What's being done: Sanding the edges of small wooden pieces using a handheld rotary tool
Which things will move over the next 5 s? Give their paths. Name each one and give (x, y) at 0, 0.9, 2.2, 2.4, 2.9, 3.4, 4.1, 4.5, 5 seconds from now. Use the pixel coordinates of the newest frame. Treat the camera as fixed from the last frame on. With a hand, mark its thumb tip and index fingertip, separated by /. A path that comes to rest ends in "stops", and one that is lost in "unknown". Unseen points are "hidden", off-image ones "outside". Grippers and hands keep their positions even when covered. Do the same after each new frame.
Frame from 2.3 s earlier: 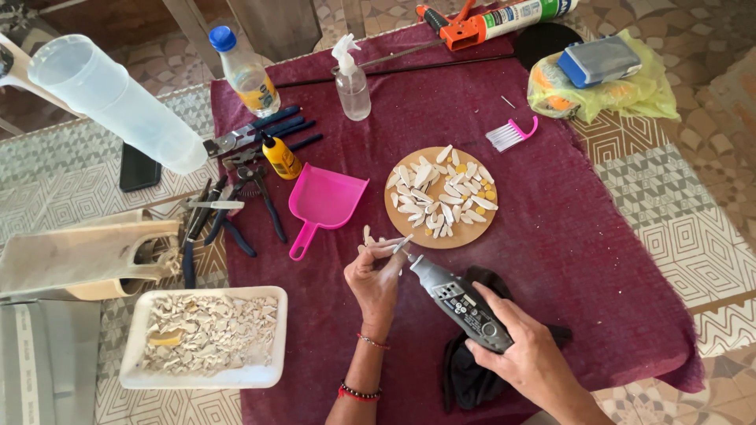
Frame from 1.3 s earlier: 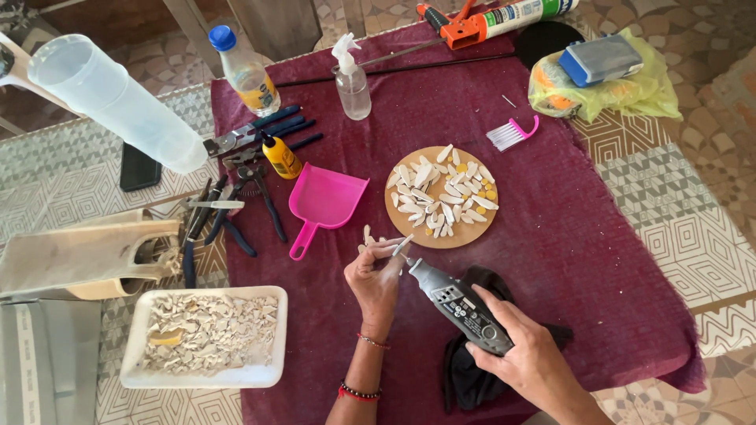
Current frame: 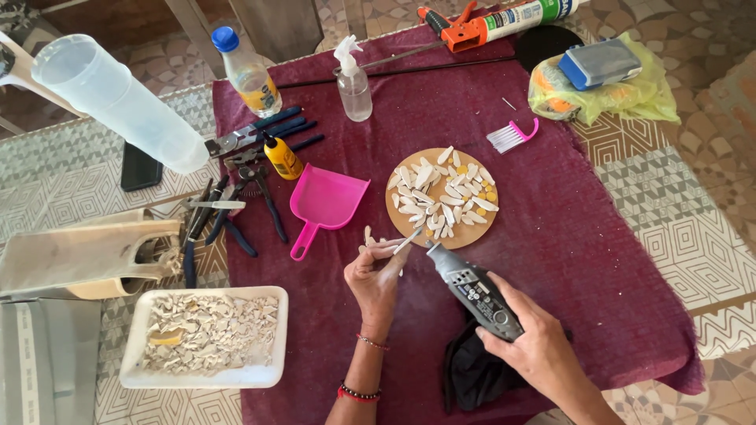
gray handheld rotary tool: (476, 293) (480, 291) (613, 294) (613, 279) (463, 269) (450, 269) stops
small white petal-shaped wooden piece: (409, 238) (400, 244) (516, 222) (525, 224) (385, 236) (382, 234) stops
left hand: (409, 247)/(399, 255) (406, 249)/(393, 250) (522, 233)/(534, 221) (523, 232)/(528, 228) (382, 245)/(384, 246) (380, 242)/(382, 244) stops
right hand: (480, 331)/(492, 274) (483, 330)/(495, 273) (598, 332)/(615, 300) (599, 314)/(599, 301) (466, 307)/(468, 262) (455, 307)/(457, 257) stops

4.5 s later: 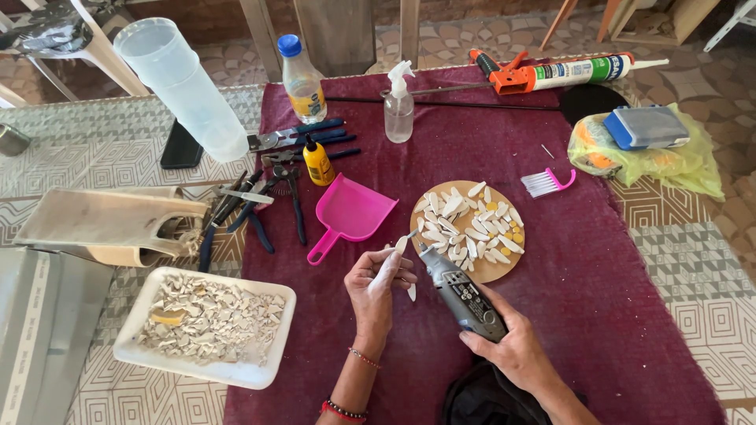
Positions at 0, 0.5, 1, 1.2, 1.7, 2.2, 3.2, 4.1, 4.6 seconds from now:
left hand: (397, 253)/(398, 256) (397, 255)/(399, 254) (397, 253)/(398, 254) (399, 255)/(400, 257) (395, 252)/(395, 246) (394, 249)/(390, 234) (385, 249)/(380, 235) (397, 253)/(388, 256) (396, 252)/(387, 254)

